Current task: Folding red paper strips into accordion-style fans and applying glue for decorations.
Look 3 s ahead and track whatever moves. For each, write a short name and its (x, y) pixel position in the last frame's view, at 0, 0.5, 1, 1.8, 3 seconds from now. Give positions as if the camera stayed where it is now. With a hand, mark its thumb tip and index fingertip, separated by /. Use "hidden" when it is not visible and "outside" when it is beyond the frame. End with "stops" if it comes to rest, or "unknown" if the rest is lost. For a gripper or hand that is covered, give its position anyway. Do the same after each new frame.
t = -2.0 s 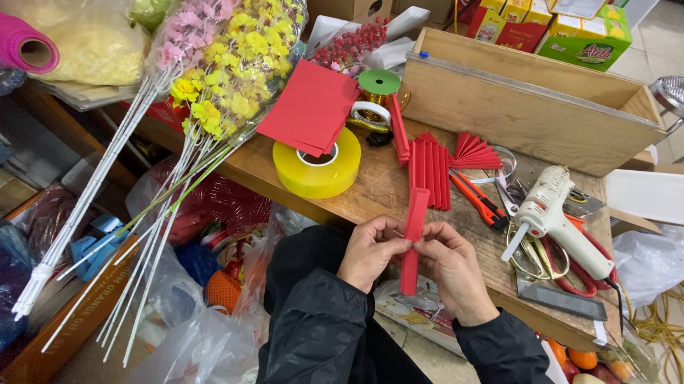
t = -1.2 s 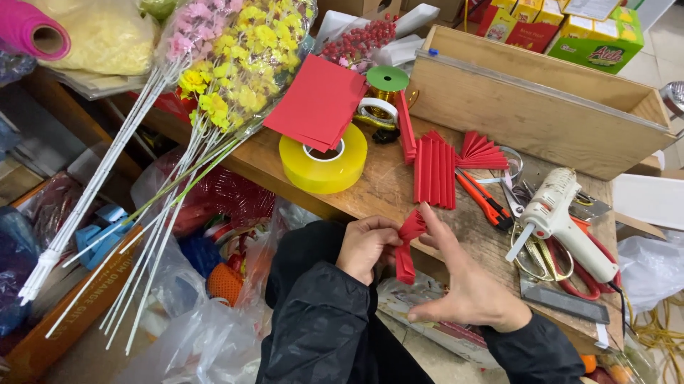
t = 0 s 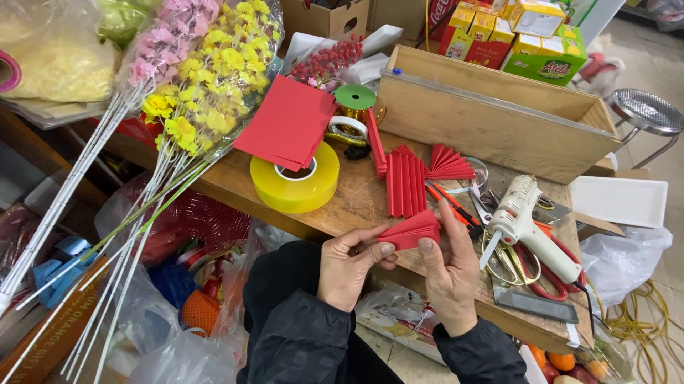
left hand: (393, 248)/(390, 225) (390, 245)/(388, 230) (395, 245)/(395, 239) (389, 246)/(390, 258) (383, 254)/(384, 237)
right hand: (426, 240)/(440, 207) (422, 237)/(434, 210) (424, 238)/(437, 210) (424, 246)/(450, 209) (483, 253)/(485, 228)

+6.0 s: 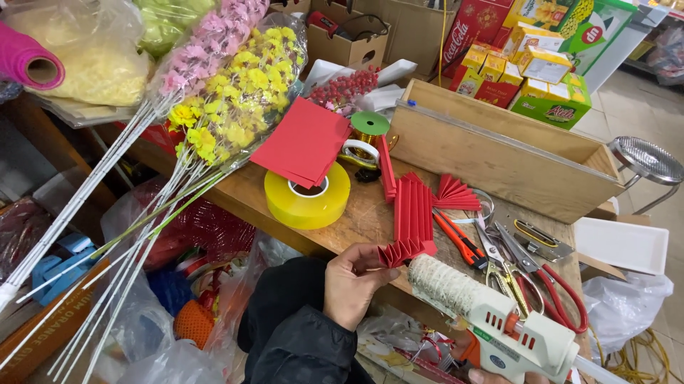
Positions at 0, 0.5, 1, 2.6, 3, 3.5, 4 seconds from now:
red accordion-folded paper strip: (404, 252) (405, 251) (405, 256) (390, 245) (389, 249) (426, 291) (450, 288)
white hot glue gun: hidden hidden (508, 321) hidden (529, 255) (519, 260) (519, 260)
left hand: (401, 273)/(389, 252) (401, 272)/(389, 252) (401, 275)/(391, 253) (391, 262)/(381, 242) (379, 256)/(383, 236) (407, 288)/(415, 274) (410, 292)/(425, 286)

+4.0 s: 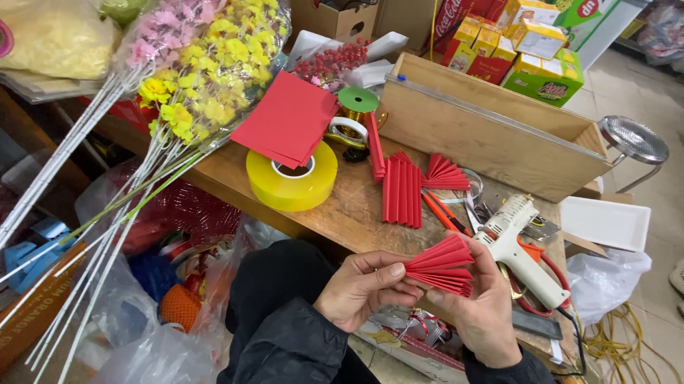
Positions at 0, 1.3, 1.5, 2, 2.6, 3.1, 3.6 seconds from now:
red accordion-folded paper strip: (440, 267) (420, 265) (417, 269) (420, 269) (254, 211) (231, 211) (243, 196)
left hand: (401, 271)/(416, 265) (421, 275)/(415, 266) (419, 276)/(411, 277) (412, 273)/(407, 273) (263, 215)/(264, 216) (235, 212)/(238, 218) (253, 190)/(255, 199)
right hand: (428, 294)/(452, 237) (438, 273)/(443, 254) (432, 277)/(441, 256) (435, 274)/(449, 246) (302, 208)/(308, 172) (281, 207)/(283, 167) (276, 204)/(279, 164)

